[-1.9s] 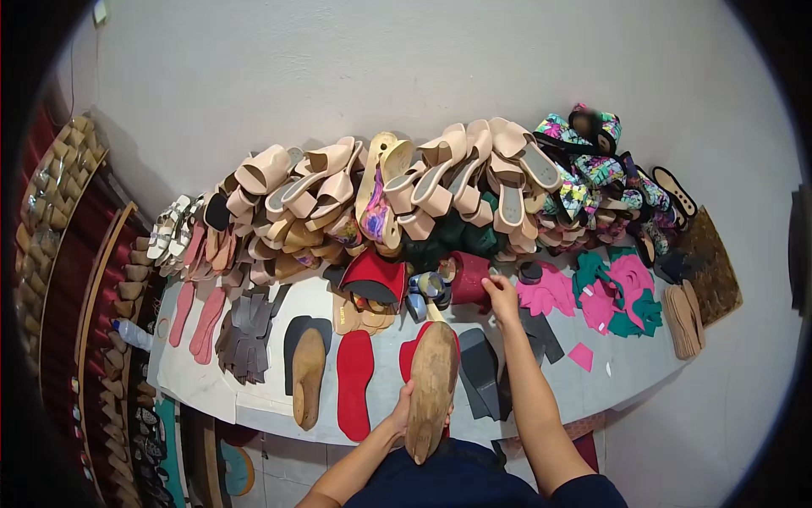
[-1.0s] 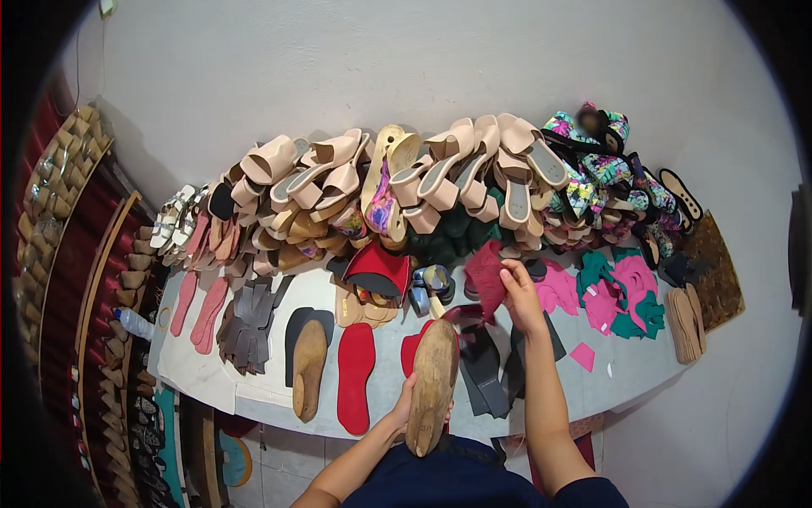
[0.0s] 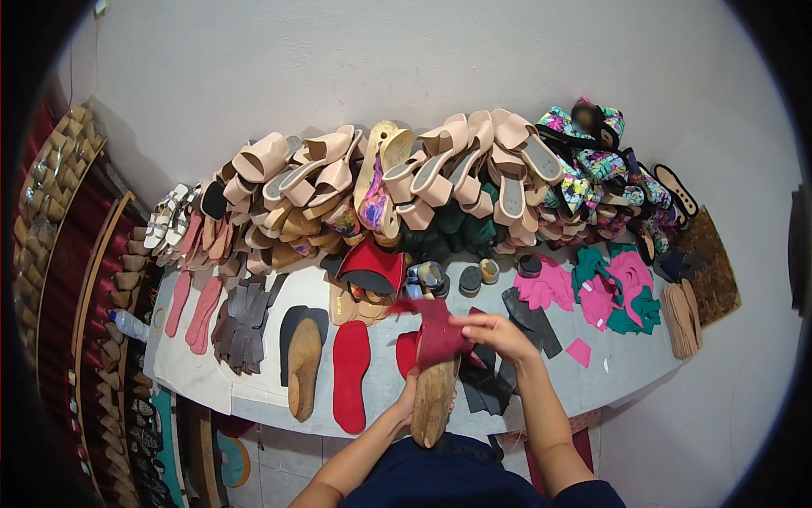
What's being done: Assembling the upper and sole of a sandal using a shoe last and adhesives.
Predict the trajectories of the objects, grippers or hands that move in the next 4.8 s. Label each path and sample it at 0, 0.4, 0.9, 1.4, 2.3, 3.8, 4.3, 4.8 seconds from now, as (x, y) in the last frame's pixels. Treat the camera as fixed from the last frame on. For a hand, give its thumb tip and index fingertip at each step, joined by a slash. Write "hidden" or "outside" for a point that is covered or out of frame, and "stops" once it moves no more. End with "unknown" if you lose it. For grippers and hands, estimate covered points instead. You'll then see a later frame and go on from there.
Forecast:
wooden shoe last: (434, 386) (435, 383) (448, 387) (401, 370) (426, 394) (430, 392) (434, 391) (442, 386)
maroon sandal upper strap: (436, 330) (464, 332) (488, 324) (553, 296) (394, 339) (431, 357) stops
left hand: (417, 361)/(455, 374) (416, 363)/(456, 380) (430, 368)/(464, 389) (378, 355)/(421, 367) (410, 364)/(448, 381) (398, 366)/(451, 387) (407, 365)/(455, 385) (411, 364)/(463, 378)
right hand: (465, 333)/(453, 316) (480, 351)/(473, 334) (487, 337)/(475, 299) (548, 294)/(564, 272) (431, 337)/(422, 315) (467, 364)/(463, 349) (472, 352)/(455, 341) (467, 339)/(467, 312)

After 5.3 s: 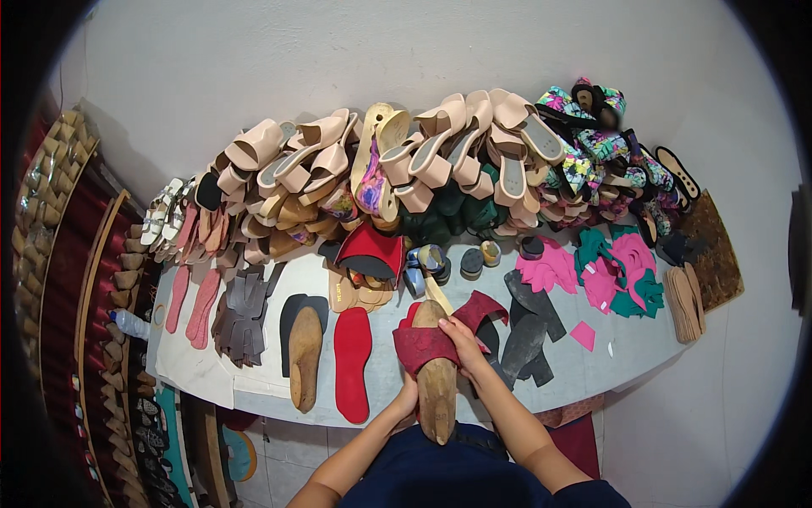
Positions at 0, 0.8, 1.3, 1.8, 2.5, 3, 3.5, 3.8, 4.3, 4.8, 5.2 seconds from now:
maroon sandal upper strap: (425, 347) (425, 345) (432, 360) (441, 367) (420, 305) (440, 327) (445, 333) (439, 326) (426, 330) (429, 330) (438, 333)
left hand: (413, 357)/(454, 369) (394, 336)/(393, 326) (402, 367)/(435, 350) (376, 354)/(432, 344) (392, 351)/(434, 342) (393, 347)/(438, 346) (412, 344)/(450, 345) (394, 344)/(444, 340) (395, 341)/(447, 346) (397, 347)/(441, 346) (414, 352)/(434, 351)
right hand: (443, 321)/(434, 318) (452, 323)/(441, 316) (452, 328)/(447, 315) (438, 356)/(435, 340) (419, 347)/(424, 293) (469, 346)/(464, 337) (469, 321)/(466, 308) (458, 318)/(467, 300) (444, 326)/(454, 295) (446, 323)/(450, 299) (446, 326)/(449, 301)

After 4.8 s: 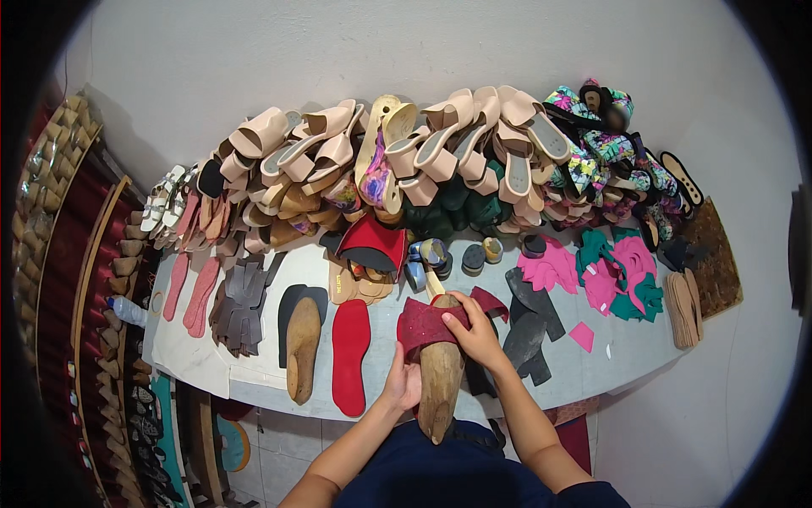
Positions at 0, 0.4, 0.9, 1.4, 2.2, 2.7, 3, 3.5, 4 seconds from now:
left hand: (396, 341)/(440, 341) (413, 346)/(433, 346) (411, 343)/(425, 337) (421, 340)/(424, 323) (411, 326)/(430, 327) (419, 327)/(427, 325) stops
right hand: (447, 318)/(451, 294) (447, 321)/(450, 295) (448, 326)/(451, 296) (446, 325)/(449, 294) (440, 327)/(437, 297) (438, 333)/(449, 303) (465, 310)/(450, 298) (465, 314)/(459, 322) (462, 314)/(446, 320)

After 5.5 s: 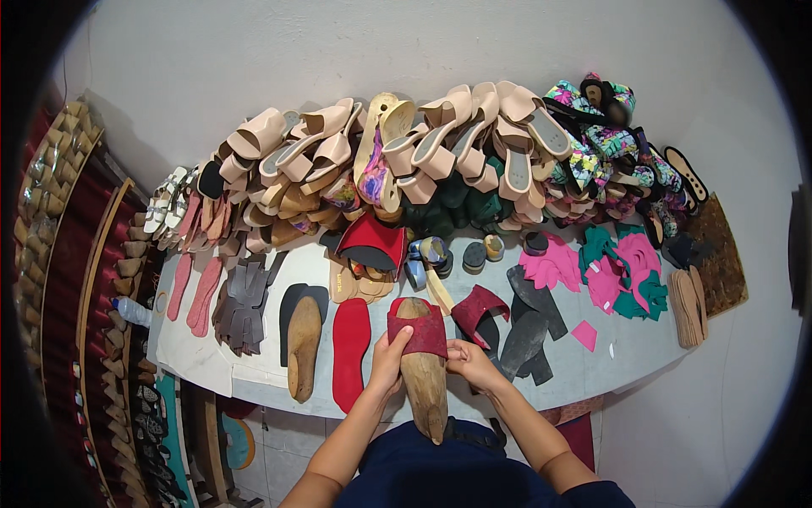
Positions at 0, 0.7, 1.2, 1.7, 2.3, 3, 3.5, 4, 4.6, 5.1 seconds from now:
wooden shoe last: (424, 372) (427, 372) (436, 370) (445, 369) (448, 371) (446, 371) (444, 373) (440, 374) stops
maroon sandal upper strap: (420, 334) (426, 335) (436, 332) (449, 332) (450, 335) (447, 335) (445, 338) (440, 339) stops
red sandal insole: (400, 315) (405, 310) (419, 310) (433, 309) (442, 308) (441, 307) (436, 308) (428, 310) stops
left hand: (407, 328)/(413, 324) (415, 327)/(420, 323) (428, 325)/(433, 324) (442, 325)/(448, 326) (420, 333)/(424, 319) (424, 366)/(422, 354) (423, 371)/(428, 355) (423, 360)/(421, 369) (416, 322)/(419, 325) (408, 320)/(426, 320)
right hand: (446, 365)/(436, 347) (465, 316)/(438, 324) (463, 299)/(434, 302) (463, 293)/(441, 299) (466, 295)/(448, 302) (465, 296)/(448, 303) (459, 296)/(435, 299) (452, 296)/(435, 297) (451, 293)/(439, 288) (448, 290)/(431, 278)

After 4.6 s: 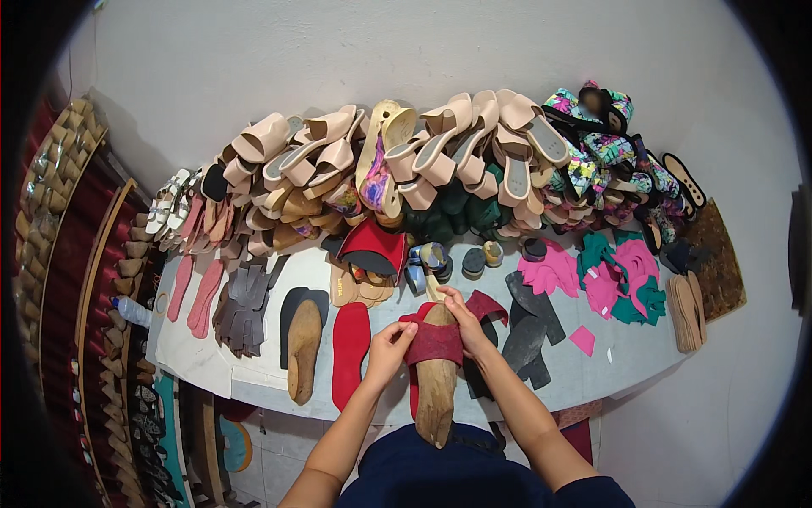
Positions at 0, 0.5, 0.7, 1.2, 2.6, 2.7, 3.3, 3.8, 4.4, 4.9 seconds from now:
wooden shoe last: (436, 376) (435, 375) (435, 376) (437, 376) (427, 376) (423, 373) (391, 371) (437, 357) (459, 379) (459, 379)
maroon sandal upper strap: (435, 343) (435, 342) (433, 343) (434, 343) (422, 342) (417, 337) (363, 330) (341, 319) (389, 322) (410, 323)
red sandal insole: (425, 312) (422, 313) (422, 312) (423, 314) (408, 315) (402, 313) (353, 316) (365, 352) (411, 360) (420, 361)
left hand: (415, 326)/(418, 329) (407, 323)/(425, 324) (408, 323)/(424, 318) (407, 324)/(423, 312) (391, 316)/(430, 321) (384, 314)/(425, 319) (326, 322)/(361, 314) (307, 312)/(339, 299) (353, 311)/(396, 305) (363, 320)/(399, 309)
right hand: (450, 297)/(438, 292) (447, 294)/(431, 282) (446, 295)/(430, 283) (448, 296)/(432, 282) (447, 295)/(436, 286) (443, 309)/(440, 294) (411, 407)/(406, 356) (442, 392)/(448, 347) (432, 367)/(454, 332) (430, 344)/(437, 338)

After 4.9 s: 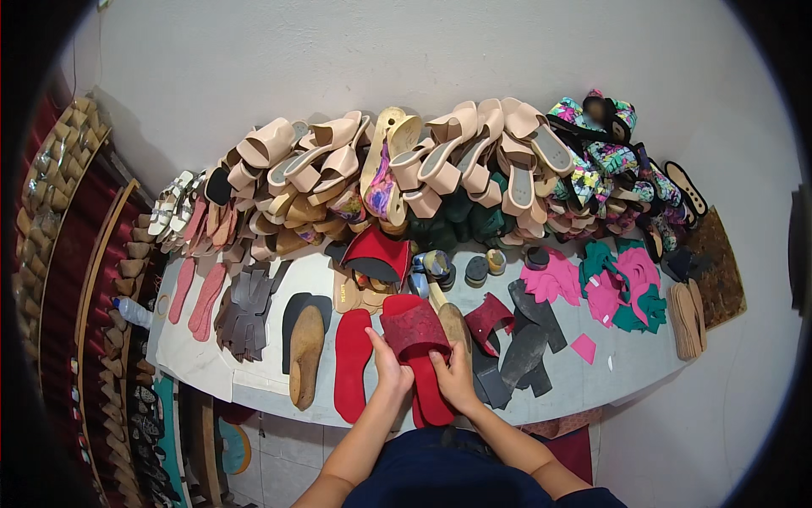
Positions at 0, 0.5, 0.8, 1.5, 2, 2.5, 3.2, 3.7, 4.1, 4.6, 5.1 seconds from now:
maroon sandal upper strap: (414, 330) (421, 318) (403, 325) (418, 342) (418, 345) (429, 355) (420, 362) (428, 351) (417, 337) (407, 337) (418, 335)
red sandal insole: (422, 368) (424, 348) (422, 353) (432, 374) (429, 380) (437, 391) (431, 397) (437, 381) (427, 371) (416, 363) (424, 355)
left hand: (367, 327)/(402, 317) (441, 361)/(424, 331) (421, 362)/(431, 353) (428, 383)/(446, 370) (422, 363)/(452, 373) (441, 380)/(451, 393) (437, 380)/(447, 398) (436, 382)/(447, 398) (416, 368)/(434, 373) (404, 363)/(412, 362) (420, 366)/(416, 360)
right hand: (434, 352)/(440, 346) (428, 359)/(444, 340) (434, 371)/(425, 357) (417, 309)/(424, 301) (413, 321)/(423, 313) (411, 307)/(424, 311) (399, 345)/(414, 339) (446, 292)/(428, 290) (442, 340)/(439, 329) (460, 342)/(459, 334) (472, 315)/(474, 318)

